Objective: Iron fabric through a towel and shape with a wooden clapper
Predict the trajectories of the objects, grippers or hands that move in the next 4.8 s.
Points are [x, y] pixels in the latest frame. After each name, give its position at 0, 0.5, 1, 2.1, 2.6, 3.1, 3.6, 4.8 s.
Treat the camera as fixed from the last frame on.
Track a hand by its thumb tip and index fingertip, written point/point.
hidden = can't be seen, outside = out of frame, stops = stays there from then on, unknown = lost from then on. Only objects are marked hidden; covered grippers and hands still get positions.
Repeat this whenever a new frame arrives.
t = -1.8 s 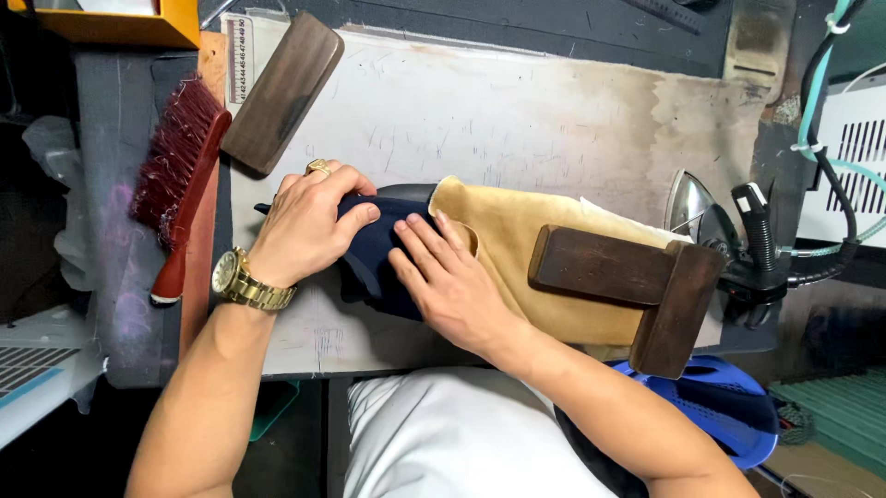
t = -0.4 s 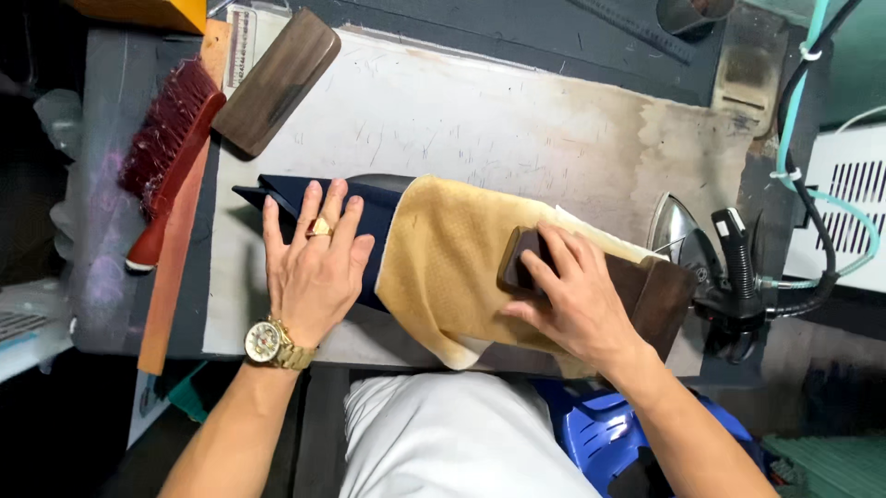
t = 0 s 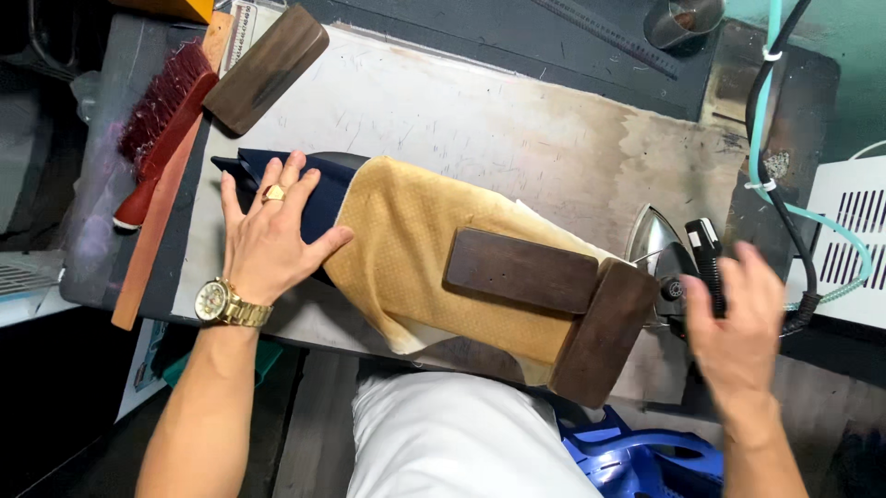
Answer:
navy blue fabric piece: [321, 196] [322, 200] [316, 198] [309, 195] [315, 195] [316, 196] [299, 188] [362, 211]
tan pressing towel: [429, 263] [429, 263] [429, 263] [429, 263] [429, 263] [429, 263] [429, 263] [505, 270]
steam iron with black handle: [678, 277] [681, 278] [738, 225] [421, 176] [486, 152] [598, 167] stops
dark wooden clapper block: [521, 271] [521, 271] [521, 271] [521, 271] [521, 271] [513, 273] [391, 208] [419, 213]
dark wooden clapper block: [604, 332] [604, 332] [604, 332] [604, 332] [604, 332] [604, 332] [604, 332] [661, 352]
left hand: [352, 233]/[315, 172] [340, 238]/[322, 172] [340, 237]/[319, 171] [337, 242]/[291, 159] [336, 246]/[290, 161] [338, 246]/[295, 162] [338, 246]/[295, 162] [571, 357]/[565, 352]
right hand: [687, 280]/[721, 260] [695, 337]/[718, 284] [764, 189]/[781, 235] [397, 202]/[429, 165] [470, 150]/[512, 126] [493, 319]/[504, 260] [363, 233]/[367, 195] [664, 346]/[671, 335]

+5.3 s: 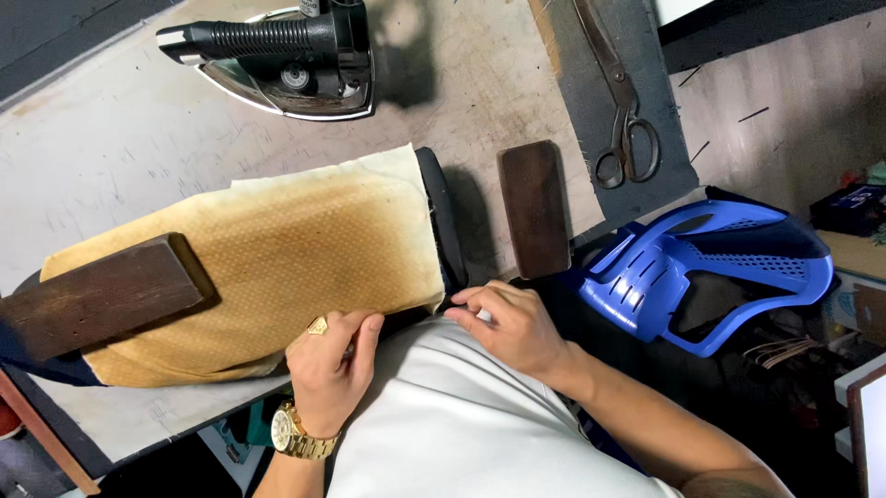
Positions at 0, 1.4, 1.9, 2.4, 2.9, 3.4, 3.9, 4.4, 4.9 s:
navy blue fabric piece: [42, 364] [42, 364] [251, 291] [39, 291] [206, 278] [196, 279] [196, 276] [226, 249] [1, 336]
tan pressing towel: [277, 263] [591, 170] [544, 162] [544, 162] [544, 162] [544, 162] [544, 162] [544, 162] [540, 151]
dark wooden clapper block: [100, 299] [88, 389] [101, 390] stops
left hand: [372, 316]/[372, 320] [8, 417]/outside [44, 312]/[24, 273] outside [22, 364]/[61, 367] outside/[24, 373] [15, 349]/[28, 377] outside/[32, 383] [74, 310]/[74, 302]
right hand: [448, 318]/[471, 316] [500, 152]/[487, 133] [385, 225]/[376, 180] [370, 319]/[379, 298] [365, 271]/[373, 262] [391, 247]/[389, 225] [419, 237]/[411, 206] [516, 185]/[533, 159] [571, 118]/[575, 114]

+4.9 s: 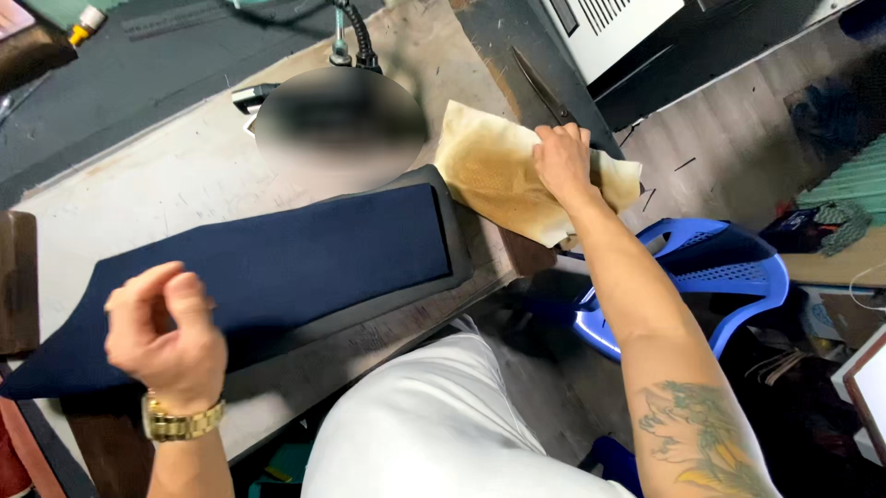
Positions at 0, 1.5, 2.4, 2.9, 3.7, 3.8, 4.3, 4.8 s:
navy blue fabric piece: [263, 274] [263, 274] [263, 274] [49, 356] [66, 353] [67, 351] [66, 345] [70, 341]
tan pressing towel: [519, 173] [257, 278] [263, 291] [185, 304] [155, 293] [146, 296] [108, 335] [107, 295]
steam iron with black handle: [332, 118] [332, 118] [299, 116] [269, 293] [187, 339] [187, 339] [187, 339] [214, 312]
left hand: [177, 274]/[176, 269] [202, 394]/[190, 390] [192, 388]/[201, 396] outside/[56, 405] [44, 375]/[65, 408] [41, 376]/[66, 405] [61, 369]/[75, 388] [68, 365]/[78, 374]
right hand: [538, 146]/[540, 143] [392, 251]/[403, 230] [248, 101]/[284, 111] [247, 309]/[250, 261] [171, 373]/[144, 385] [168, 375]/[141, 386] [130, 436]/[111, 435] [178, 316]/[222, 286]

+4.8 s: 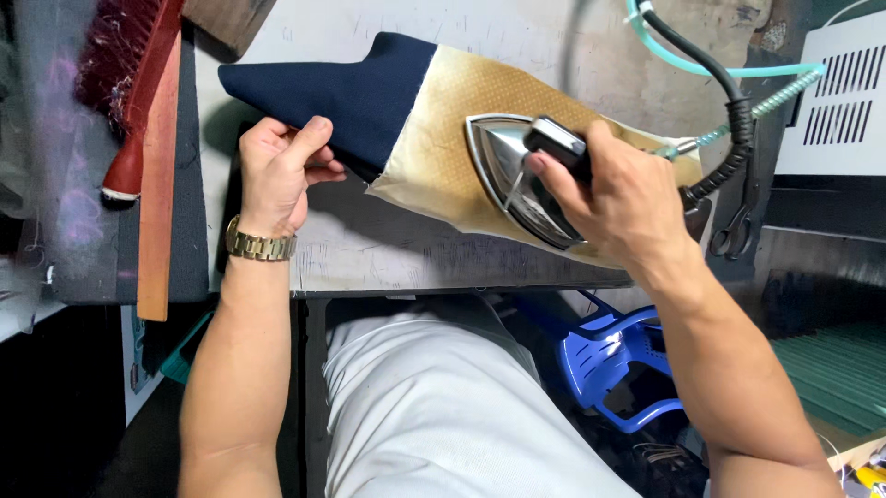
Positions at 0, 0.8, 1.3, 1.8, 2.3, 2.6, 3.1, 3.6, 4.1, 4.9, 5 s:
navy blue fabric piece: [353, 100] [307, 97] [342, 102] [341, 101] [317, 97] [334, 96] stops
steam iron with black handle: [554, 180] [458, 131] [491, 168] [491, 166] [480, 151] [541, 126] [584, 149] [488, 145] [502, 182] [498, 139] [529, 142]
left hand: [325, 121]/[314, 133] [306, 121]/[307, 146] [301, 121]/[306, 149] [301, 121]/[301, 147] [297, 119]/[291, 145] [290, 120]/[283, 146] [296, 120]/[291, 146] [299, 122]/[302, 155] [294, 122]/[289, 156] stops
right hand: [538, 163]/[587, 164] [407, 110]/[453, 73] [454, 220]/[500, 178] [455, 221]/[500, 179] [441, 142]/[476, 120] [520, 66]/[554, 79] [579, 121]/[612, 123] [457, 168]/[504, 143] [468, 236]/[508, 195] [469, 99]/[525, 99] [521, 89]/[557, 101]

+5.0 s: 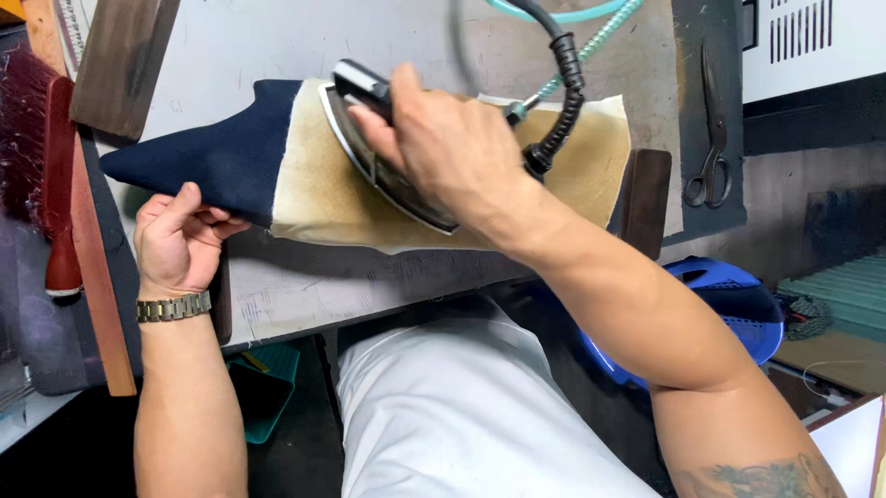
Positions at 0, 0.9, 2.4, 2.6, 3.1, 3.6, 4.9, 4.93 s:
steam iron with black handle: [408, 155] [472, 210] [531, 167] [533, 171] [533, 171] [533, 171] [557, 207] [555, 208]
dark wooden clapper block: [644, 203] [644, 203] [644, 203] [644, 203] [664, 224] [336, 123] [343, 197] [343, 197]
left hand: [193, 187]/[204, 220] [190, 192]/[194, 222] [192, 191]/[198, 216] [191, 190]/[194, 221] [193, 187]/[197, 209] [199, 176]/[207, 200] [227, 266]/[191, 252] [228, 264]/[192, 251]
right hand: [352, 115]/[406, 113] [440, 269]/[484, 228] [527, 132]/[580, 70] [825, 185]/[824, 160] [654, 216]/[656, 226] [351, 171]/[366, 133] [524, 220]/[577, 197] [522, 229]/[572, 202]

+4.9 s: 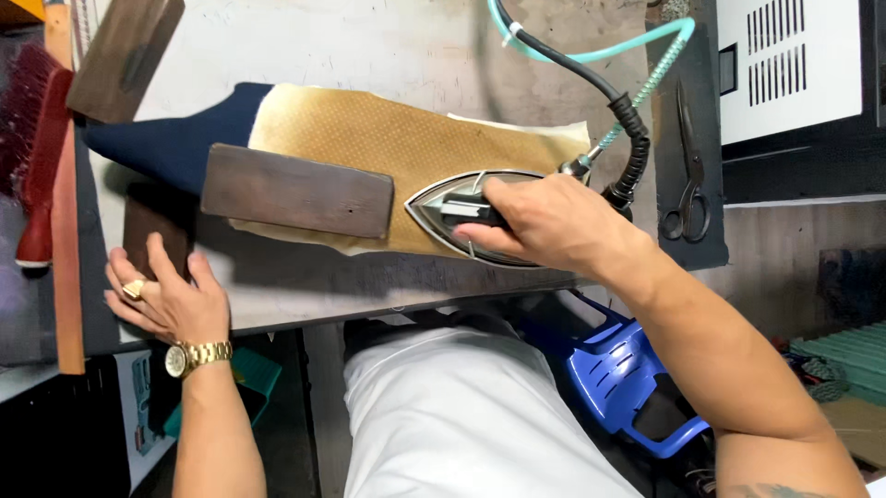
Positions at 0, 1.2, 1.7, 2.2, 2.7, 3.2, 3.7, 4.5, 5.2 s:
steam iron with black handle: [498, 216] [500, 190] [493, 211] [503, 208] [444, 209] [529, 221] [550, 191] [535, 222] [535, 218]
dark wooden clapper block: [296, 191] [296, 191] [296, 191] [305, 199] [268, 173] [343, 196] stops
left hand: [191, 254]/[156, 237] [188, 248]/[159, 236] [188, 249]/[151, 239] [317, 240]/[332, 179] [285, 211]/[273, 149] [360, 237]/[374, 190] [330, 244]/[317, 182] [195, 247]/[148, 231] [195, 246]/[146, 231]
right hand: [463, 233]/[515, 211] [450, 191]/[492, 166] [448, 251]/[490, 213] [449, 217]/[496, 196] [386, 256]/[433, 220] [483, 250]/[510, 223] [520, 156]/[563, 153] [483, 274]/[520, 237] [483, 245]/[530, 219]

